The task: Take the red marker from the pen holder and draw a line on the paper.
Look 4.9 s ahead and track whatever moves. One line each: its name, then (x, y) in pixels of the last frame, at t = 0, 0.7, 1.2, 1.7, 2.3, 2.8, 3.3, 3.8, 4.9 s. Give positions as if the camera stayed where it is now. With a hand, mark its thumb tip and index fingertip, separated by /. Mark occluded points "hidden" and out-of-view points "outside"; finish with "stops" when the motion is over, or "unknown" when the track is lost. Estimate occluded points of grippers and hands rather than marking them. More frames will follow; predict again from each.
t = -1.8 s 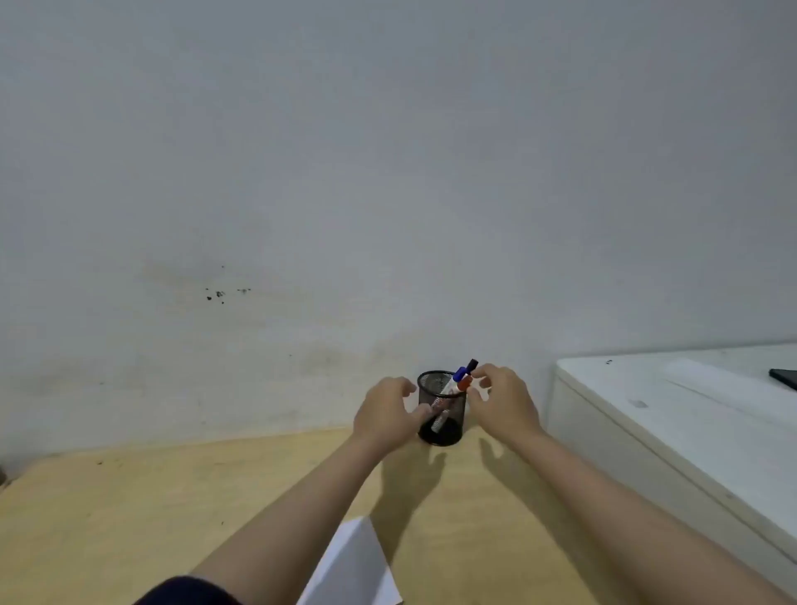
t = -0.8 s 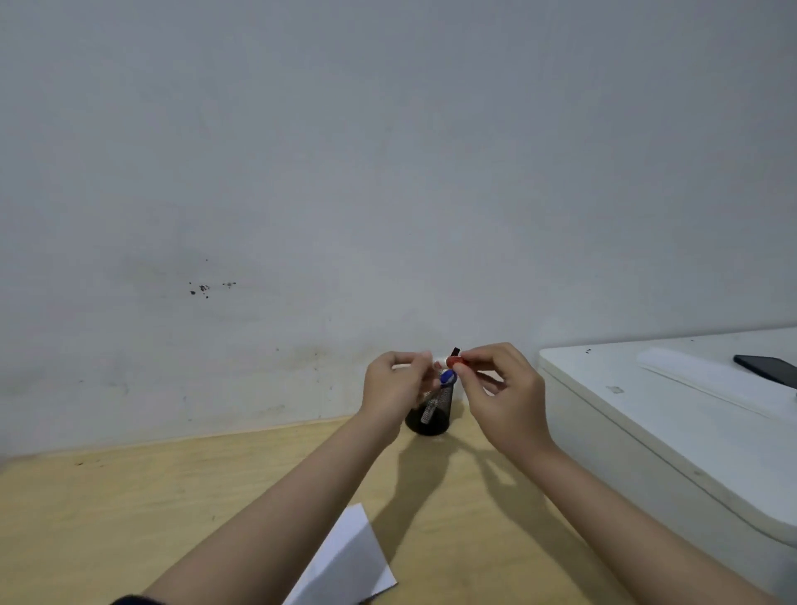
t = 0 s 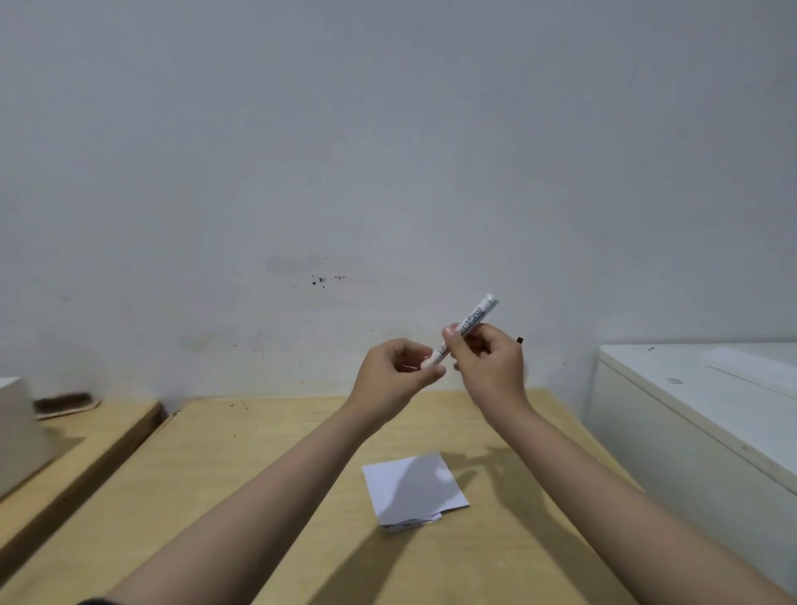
red whiteboard marker: (460, 332) (477, 351) (461, 382) (448, 413) (414, 436) (404, 444) (401, 444) (410, 443) (462, 416)
red marker cap: (461, 374) (439, 393) (376, 430) (373, 442) (372, 443) (372, 443) (372, 443) (372, 443) (396, 412)
left hand: (443, 368)/(435, 361) (434, 395)/(443, 399) (375, 426)/(377, 420) (372, 449)/(373, 435) (381, 491)/(363, 484) (375, 493)/(370, 485) (376, 493)/(371, 484) (374, 490)/(369, 486) (391, 419)/(397, 406)
right hand: (447, 325)/(448, 337) (461, 349)/(455, 358) (447, 379)/(443, 386) (421, 406)/(431, 412) (379, 437)/(393, 445) (374, 443)/(390, 450) (375, 448)/(390, 452) (381, 439)/(396, 448) (436, 420)/(436, 410)

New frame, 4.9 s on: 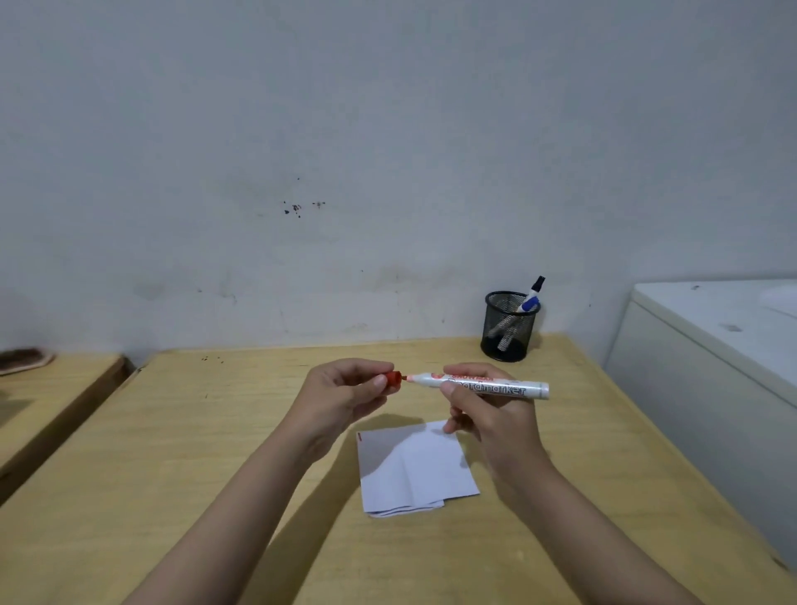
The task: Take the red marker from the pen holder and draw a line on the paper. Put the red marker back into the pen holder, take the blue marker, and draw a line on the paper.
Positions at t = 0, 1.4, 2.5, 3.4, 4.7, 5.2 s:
red whiteboard marker: (477, 384) (459, 347) (513, 307) (518, 319) stops
red marker cap: (391, 378) (443, 332) (521, 291) (543, 296) stops
blue whiteboard marker: (513, 319) (513, 319) (513, 319) (474, 324) (547, 338) (505, 381)
blue marker cap: (529, 303) (529, 303) (529, 303) (490, 384) (369, 391) (353, 413)
left hand: (385, 384)/(392, 369) (451, 332)/(445, 316) (500, 308)/(496, 298) (492, 333)/(472, 328) (372, 391)/(371, 390) (356, 422)/(355, 397)
right hand: (442, 387)/(442, 375) (466, 365)/(464, 338) (520, 305)/(523, 276) (518, 380)/(523, 352) (520, 338)/(505, 361) (464, 383)/(468, 402)

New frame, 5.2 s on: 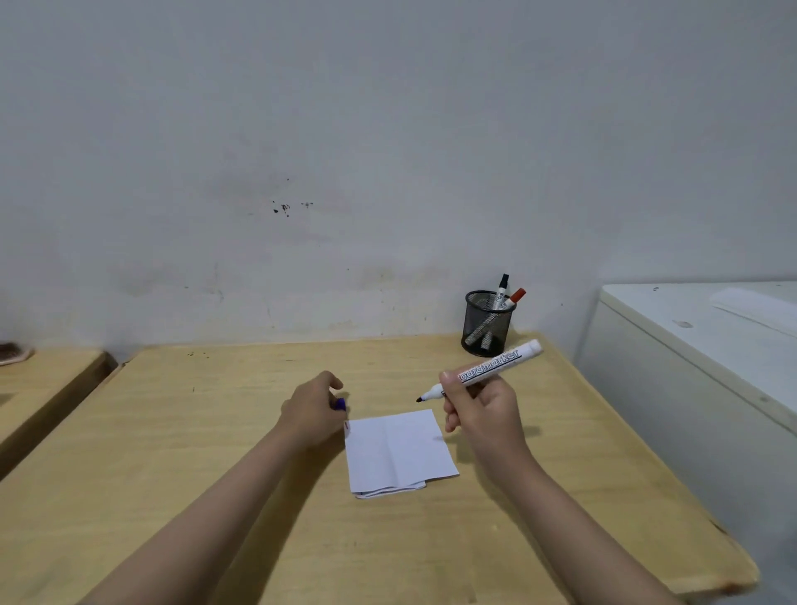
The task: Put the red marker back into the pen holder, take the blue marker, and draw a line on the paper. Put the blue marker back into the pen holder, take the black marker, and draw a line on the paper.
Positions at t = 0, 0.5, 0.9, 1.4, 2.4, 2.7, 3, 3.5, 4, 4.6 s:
blue whiteboard marker: (481, 371) (399, 387) (390, 403) (387, 405) (434, 384) (458, 393) (471, 381) (479, 335) (474, 313) (500, 297)
blue marker cap: (339, 404) (339, 406) (339, 406) (339, 406) (354, 402) (384, 375) (405, 379) (415, 344) (467, 297) (516, 277)
left hand: (342, 413)/(341, 389) (355, 453)/(340, 442) (356, 452)/(348, 445) (356, 449)/(350, 443) (346, 392)/(353, 389) (377, 373)/(381, 366) (400, 380)/(400, 374) (428, 347)/(422, 342) (481, 302)/(470, 292) (486, 299)/(475, 293)
right hand: (443, 371)/(447, 388) (360, 382)/(371, 392) (357, 399)/(372, 415) (355, 406)/(369, 420) (402, 371)/(397, 370) (426, 380)/(416, 378) (434, 376)/(427, 372) (454, 329)/(440, 353) (483, 329)/(483, 313) (512, 279)/(517, 275)

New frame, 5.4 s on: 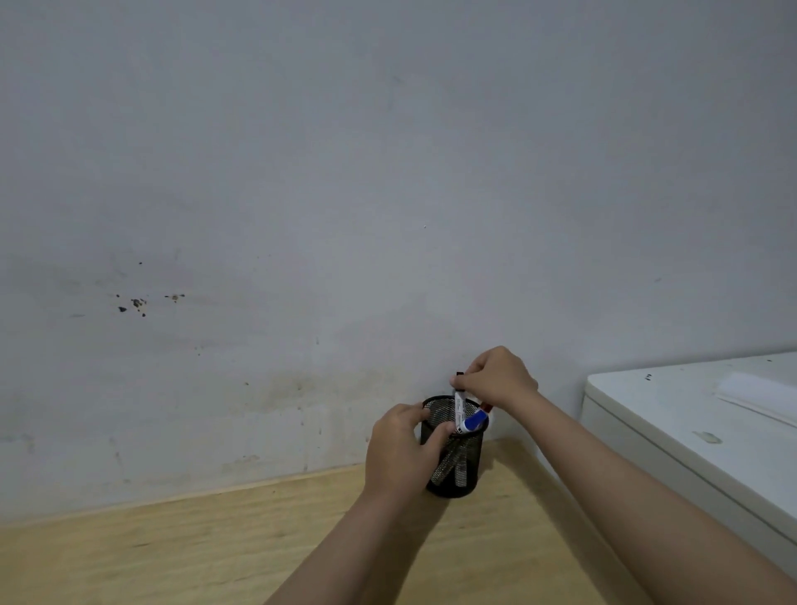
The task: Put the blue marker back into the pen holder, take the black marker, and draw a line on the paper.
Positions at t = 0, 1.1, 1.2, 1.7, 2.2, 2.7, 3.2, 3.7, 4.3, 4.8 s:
black whiteboard marker: (461, 424) outside outside outside outside outside outside outside outside outside
black marker cap: (460, 378) outside outside outside outside outside outside outside stops
left hand: (452, 416)/(432, 403) outside outside unknown
right hand: (450, 380)/(464, 390) outside outside outside outside outside outside outside outside outside

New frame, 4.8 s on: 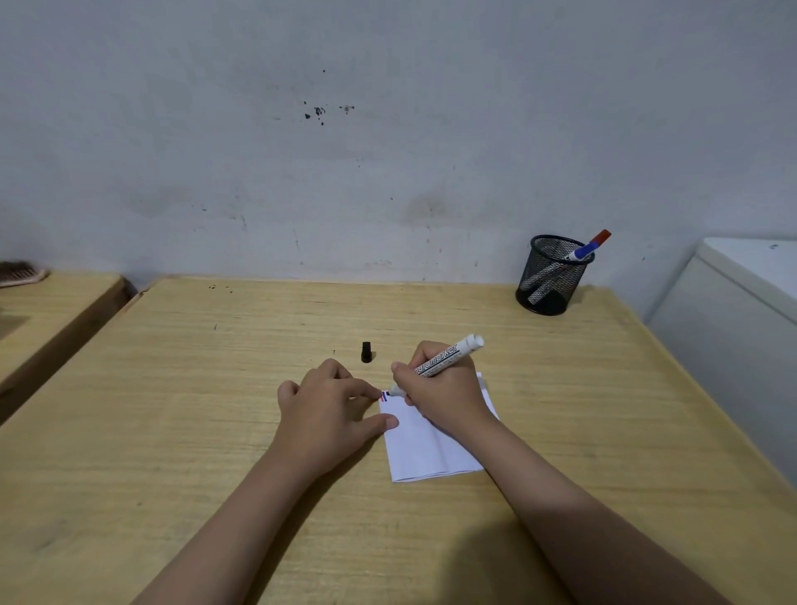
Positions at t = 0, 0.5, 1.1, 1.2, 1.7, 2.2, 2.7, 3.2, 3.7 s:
black whiteboard marker: (436, 365) (461, 358) (516, 350) (528, 353) (564, 353) (614, 325) (535, 296) (609, 280) (629, 204)
black marker cap: (366, 352) (366, 352) (403, 333) (415, 329) (460, 341) (500, 335) (485, 298) (606, 262) (678, 177)
left hand: (401, 413)/(384, 388) (396, 400)/(374, 359) (396, 342)/(400, 330) (406, 340)/(412, 325) (452, 350)/(460, 331) (491, 346)/(496, 322) (483, 302)/(487, 286) (583, 287)/(573, 256) (564, 252)/(544, 231)
right hand: (397, 368)/(419, 385) (417, 335)/(432, 363) (470, 337)/(466, 332) (480, 339)/(475, 335) (506, 341)/(501, 340) (540, 325)/(523, 321) (526, 306)/(547, 309) (603, 290)/(597, 242) (650, 192)/(683, 172)

